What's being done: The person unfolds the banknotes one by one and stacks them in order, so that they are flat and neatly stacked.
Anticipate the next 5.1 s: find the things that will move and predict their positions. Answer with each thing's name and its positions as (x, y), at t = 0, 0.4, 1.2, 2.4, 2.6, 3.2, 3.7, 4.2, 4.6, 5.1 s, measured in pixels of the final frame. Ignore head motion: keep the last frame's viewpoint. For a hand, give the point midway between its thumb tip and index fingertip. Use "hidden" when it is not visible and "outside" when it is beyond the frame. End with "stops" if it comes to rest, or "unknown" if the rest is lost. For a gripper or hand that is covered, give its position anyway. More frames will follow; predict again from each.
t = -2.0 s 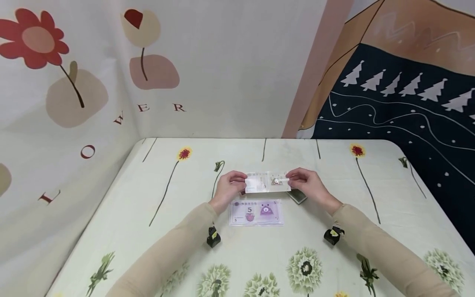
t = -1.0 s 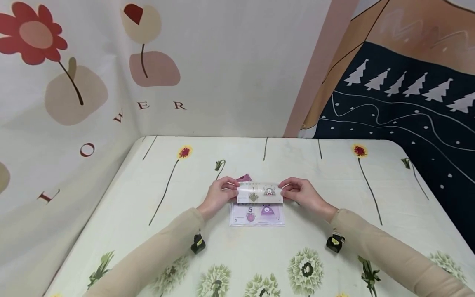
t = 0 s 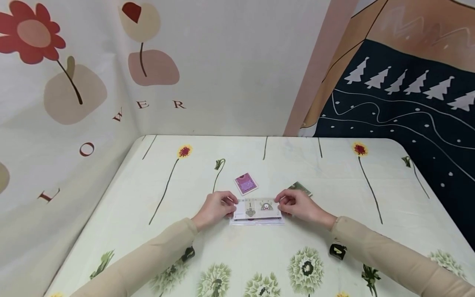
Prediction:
magenta banknote: (246, 184) (246, 184) (246, 184) (246, 184) (246, 184) (245, 184) (246, 184) (247, 182) (248, 179) (254, 176)
left hand: (230, 207) (231, 209) (232, 209) (228, 184) (226, 180) (226, 177) (234, 179) (237, 176) (238, 174) (241, 166)
right hand: (271, 206) (272, 208) (270, 209) (255, 190) (251, 187) (247, 185) (247, 185) (248, 186) (247, 184) (253, 173)

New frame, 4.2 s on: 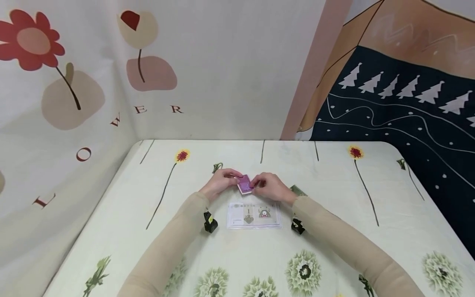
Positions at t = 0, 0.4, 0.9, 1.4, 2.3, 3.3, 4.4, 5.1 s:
magenta banknote: (244, 185) (245, 182) (251, 179) (255, 175) (256, 176) (255, 191) (254, 207) (255, 213)
left hand: (234, 180) (236, 177) (238, 170) (245, 171) (234, 170) (229, 187) (230, 206) (232, 213)
right hand: (245, 189) (245, 187) (250, 176) (256, 173) (265, 175) (268, 189) (266, 204) (266, 211)

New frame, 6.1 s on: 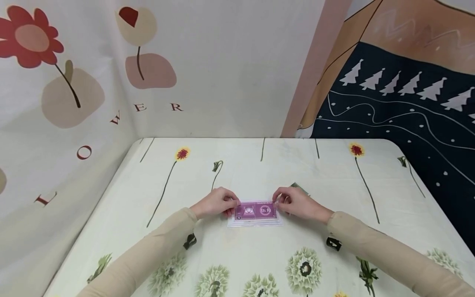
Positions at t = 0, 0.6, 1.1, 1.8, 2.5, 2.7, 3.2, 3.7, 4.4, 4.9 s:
green banknote: (298, 187) (298, 187) (296, 194) (296, 193) (295, 194) (294, 194) (296, 195) (297, 196) (280, 190) (282, 183)
left hand: (232, 206) (233, 192) (238, 185) (254, 179) (271, 183) (277, 186) (284, 193) (286, 194) (271, 186) (274, 178)
right hand: (269, 204) (286, 188) (295, 187) (297, 191) (298, 192) (297, 192) (298, 192) (294, 195) (281, 197) (282, 184)

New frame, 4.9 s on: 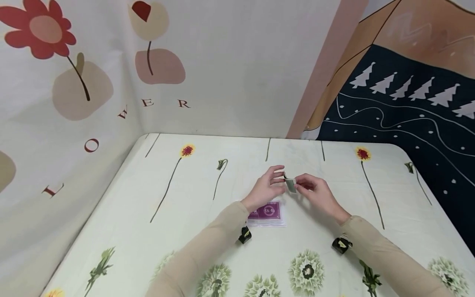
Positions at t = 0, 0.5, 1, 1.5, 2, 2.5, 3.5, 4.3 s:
green banknote: (290, 185) (285, 180) (282, 184) (282, 182) (280, 180) (275, 183) (266, 195) (261, 205)
left hand: (279, 178) (280, 181) (278, 183) (271, 182) (260, 179) (254, 180) (241, 192) (237, 203)
right hand: (288, 185) (282, 185) (280, 187) (288, 177) (291, 179) (288, 180) (277, 193) (272, 203)

